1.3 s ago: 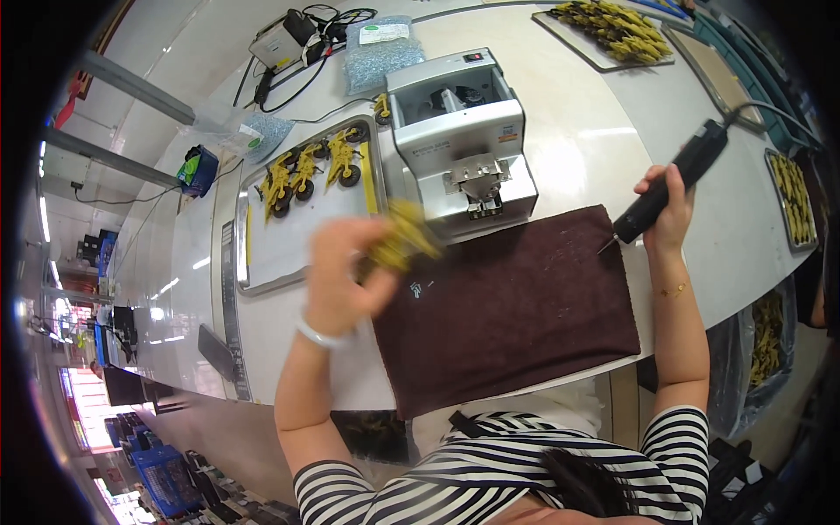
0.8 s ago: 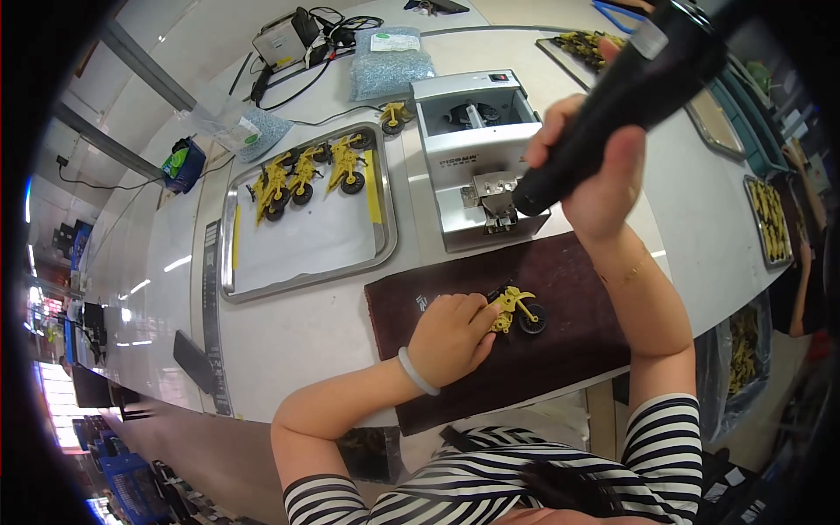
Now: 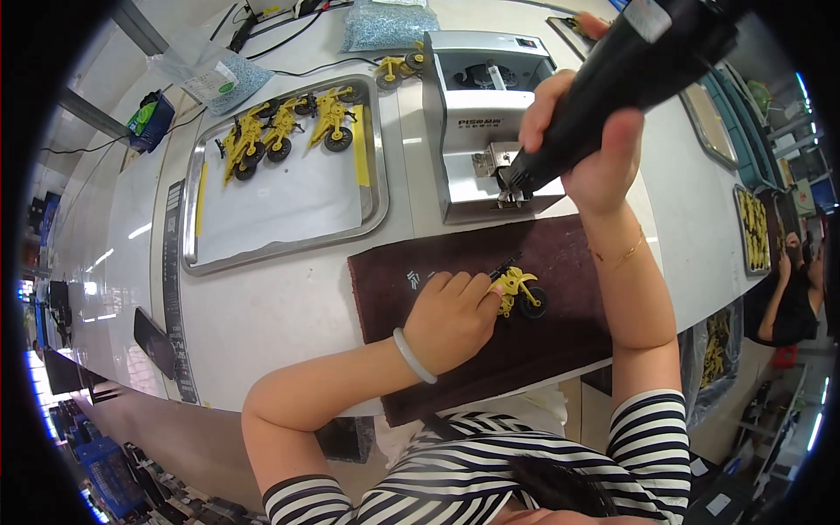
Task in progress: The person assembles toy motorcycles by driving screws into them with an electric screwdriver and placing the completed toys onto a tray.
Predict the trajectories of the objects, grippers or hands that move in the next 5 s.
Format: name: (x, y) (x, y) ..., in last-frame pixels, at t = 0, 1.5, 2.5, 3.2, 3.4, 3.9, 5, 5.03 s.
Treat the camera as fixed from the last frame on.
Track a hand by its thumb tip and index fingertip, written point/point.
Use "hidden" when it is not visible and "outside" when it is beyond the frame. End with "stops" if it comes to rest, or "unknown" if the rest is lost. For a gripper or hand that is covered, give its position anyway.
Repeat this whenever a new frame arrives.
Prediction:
black electric screwdriver: (619, 81) (664, 171) (652, 294) (669, 232) (629, 105) (631, 273) (621, 117) (619, 108)
left hand: (485, 314)/(497, 293) (493, 311)/(503, 289) (490, 313)/(502, 286) (494, 307)/(497, 292) (489, 309)/(496, 276) (490, 307)/(491, 282) (463, 326)/(479, 280) (463, 326)/(480, 280)
right hand: (633, 119)/(571, 76) (730, 251)/(662, 81) (671, 363)/(660, 215) (719, 306)/(668, 134) (705, 129)/(613, 34) (688, 379)/(644, 171) (719, 170)/(645, 30) (698, 154)/(626, 29)

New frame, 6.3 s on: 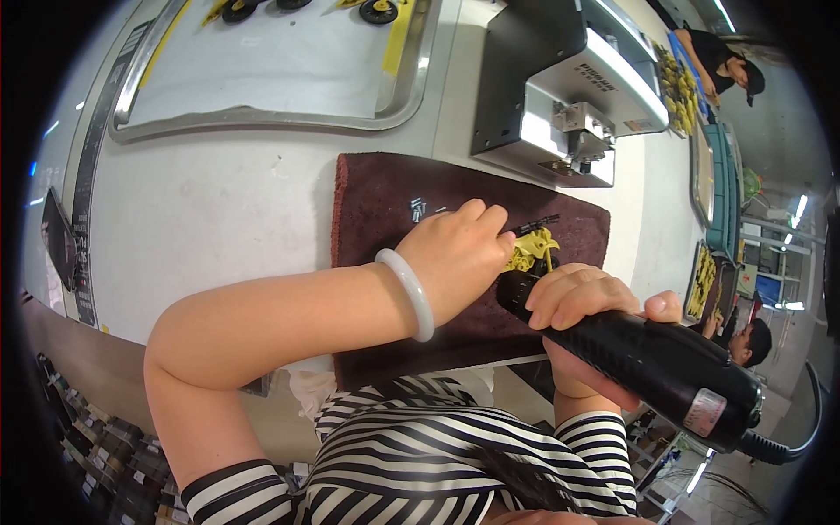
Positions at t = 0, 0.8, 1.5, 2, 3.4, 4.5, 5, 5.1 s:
black electric screwdriver: (637, 354) (716, 251) (661, 229) (680, 218) (677, 227) (747, 151) (732, 144) (729, 144)
yellow toy motorcycle: (234, 4) (234, 4) (234, 4) (234, 4) outside (507, 255) stops
left hand: (476, 273)/(506, 239) (481, 308)/(500, 275) (482, 309)/(490, 281) (494, 290)/(501, 275) outside (478, 273)/(509, 233) stops
right hand: (634, 418)/(657, 304) (750, 336)/(741, 160) (678, 302)/(618, 138) (723, 243)/(699, 188) (688, 222)/(687, 208) (769, 196)/(725, 89) (773, 199)/(702, 95) (777, 190)/(720, 80)

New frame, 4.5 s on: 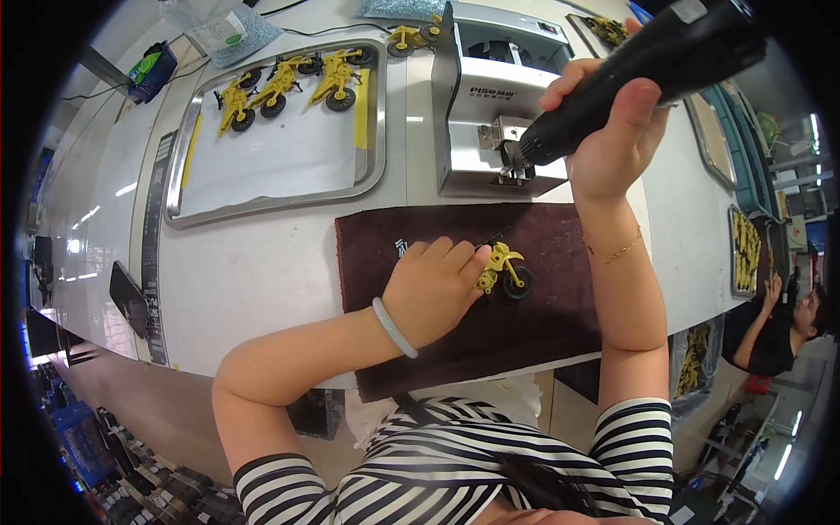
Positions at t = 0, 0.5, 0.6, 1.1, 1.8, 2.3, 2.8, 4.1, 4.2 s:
black electric screwdriver: (637, 76) (630, 81) (628, 83) (581, 88) (646, 192) (607, 208) (657, 180) (654, 314) (650, 317)
right hand: (662, 104)/(602, 32) (708, 110)/(575, 55) (708, 96)/(584, 27) (624, 75)/outside (701, 262)/(616, 108) (635, 263)/(573, 142) (727, 251)/(649, 92) (670, 393)/(684, 229) (664, 400)/(680, 235)

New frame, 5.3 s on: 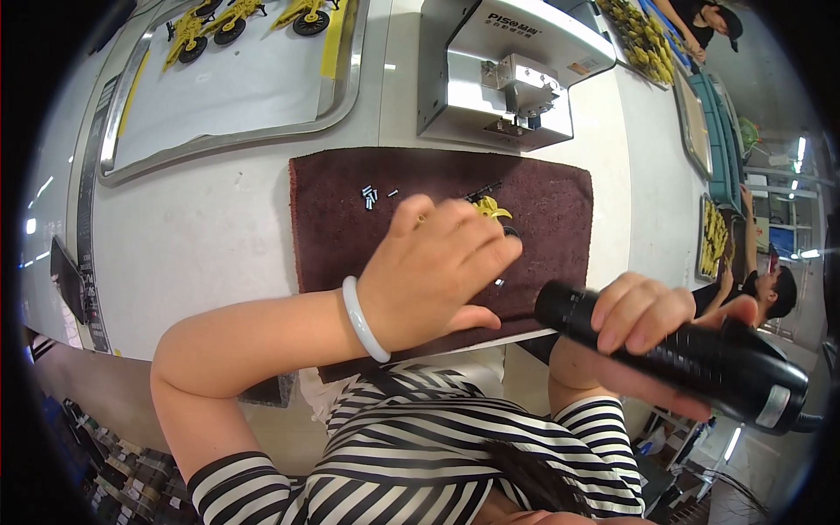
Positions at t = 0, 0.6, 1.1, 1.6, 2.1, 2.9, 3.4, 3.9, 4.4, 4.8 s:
black electric screwdriver: (676, 352) (666, 288) (654, 278) (714, 73) (681, 244) (628, 283) (684, 65) (656, 287) (586, 300) (576, 332)
yellow toy motorcycle: (475, 220) (474, 227) (474, 224) (473, 221) (472, 224) (476, 225) (472, 227) (469, 230) (467, 229) (470, 237)
left hand: (490, 306)/(501, 270) (454, 253)/(474, 227) (452, 249)/(470, 227) (459, 251)/(464, 212) (459, 247)/(460, 217) (462, 251)/(463, 221) (452, 257)/(455, 218) (429, 257)/(466, 211) (428, 253)/(463, 215) (425, 255)/(462, 216)
right hand: (697, 439)/(759, 288) (676, 370)/(691, 208) (664, 357)/(667, 220) (776, 130)/(718, 16) (713, 348)/(703, 144) (647, 348)/(618, 185) (748, 112)/(683, 6) (702, 403)/(714, 173) (615, 342)/(533, 237) (576, 432)/(570, 255)

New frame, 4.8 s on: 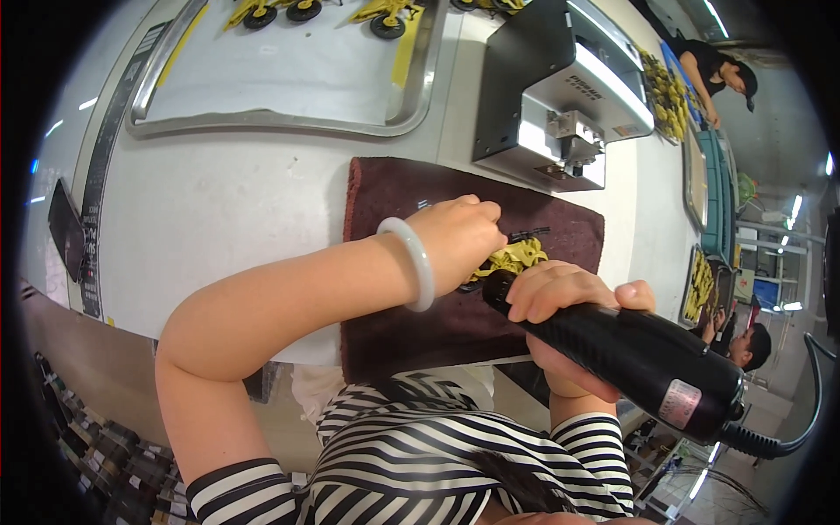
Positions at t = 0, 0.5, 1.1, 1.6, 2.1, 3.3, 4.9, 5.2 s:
black electric screwdriver: (617, 348) (716, 153) (663, 234) (639, 220) (701, 249) (648, 227) (710, 137) (714, 156)
yellow toy motorcycle: (383, 9) (383, 9) (383, 9) (383, 9) (383, 9) (383, 9) (523, 259) (525, 258)
left hand: (461, 272)/(500, 242) (461, 272)/(483, 237) (462, 270)/(490, 225) (465, 268)/(484, 224) (472, 274)/(496, 226) (326, 48)/(318, 24) (488, 278)/(509, 251) (491, 277)/(512, 250)
right hand: (606, 431)/(622, 289) (760, 195)/(733, 103) (698, 306)/(661, 140) (674, 284)/(607, 139) (742, 305)/(725, 191) (660, 211)/(652, 214) (714, 118)/(719, 89) (712, 144)/(709, 100)

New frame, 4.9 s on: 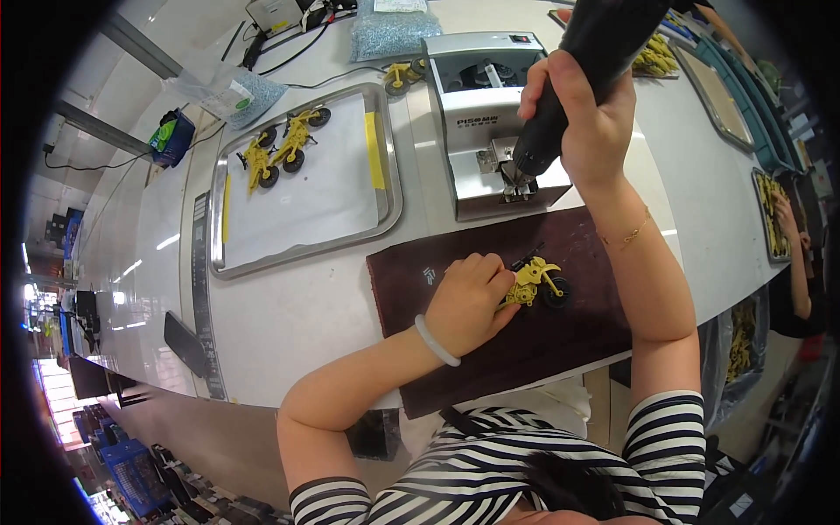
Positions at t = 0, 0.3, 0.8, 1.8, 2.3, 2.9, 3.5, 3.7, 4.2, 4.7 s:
black electric screwdriver: (584, 72) (592, 91) (632, 199) (586, 88) (667, 276) (644, 300) (578, 84) (590, 134) (600, 297) (598, 302)
right hand: (558, 57)/(561, 15) (564, 88)/(552, 41) (584, 246)/(589, 154) (572, 68)/(547, 70) (661, 333)/(679, 185) (625, 359)/(643, 246) (575, 67)/(556, 16) (625, 119)/(580, 48) (598, 361)/(609, 213) (581, 357)/(596, 244)

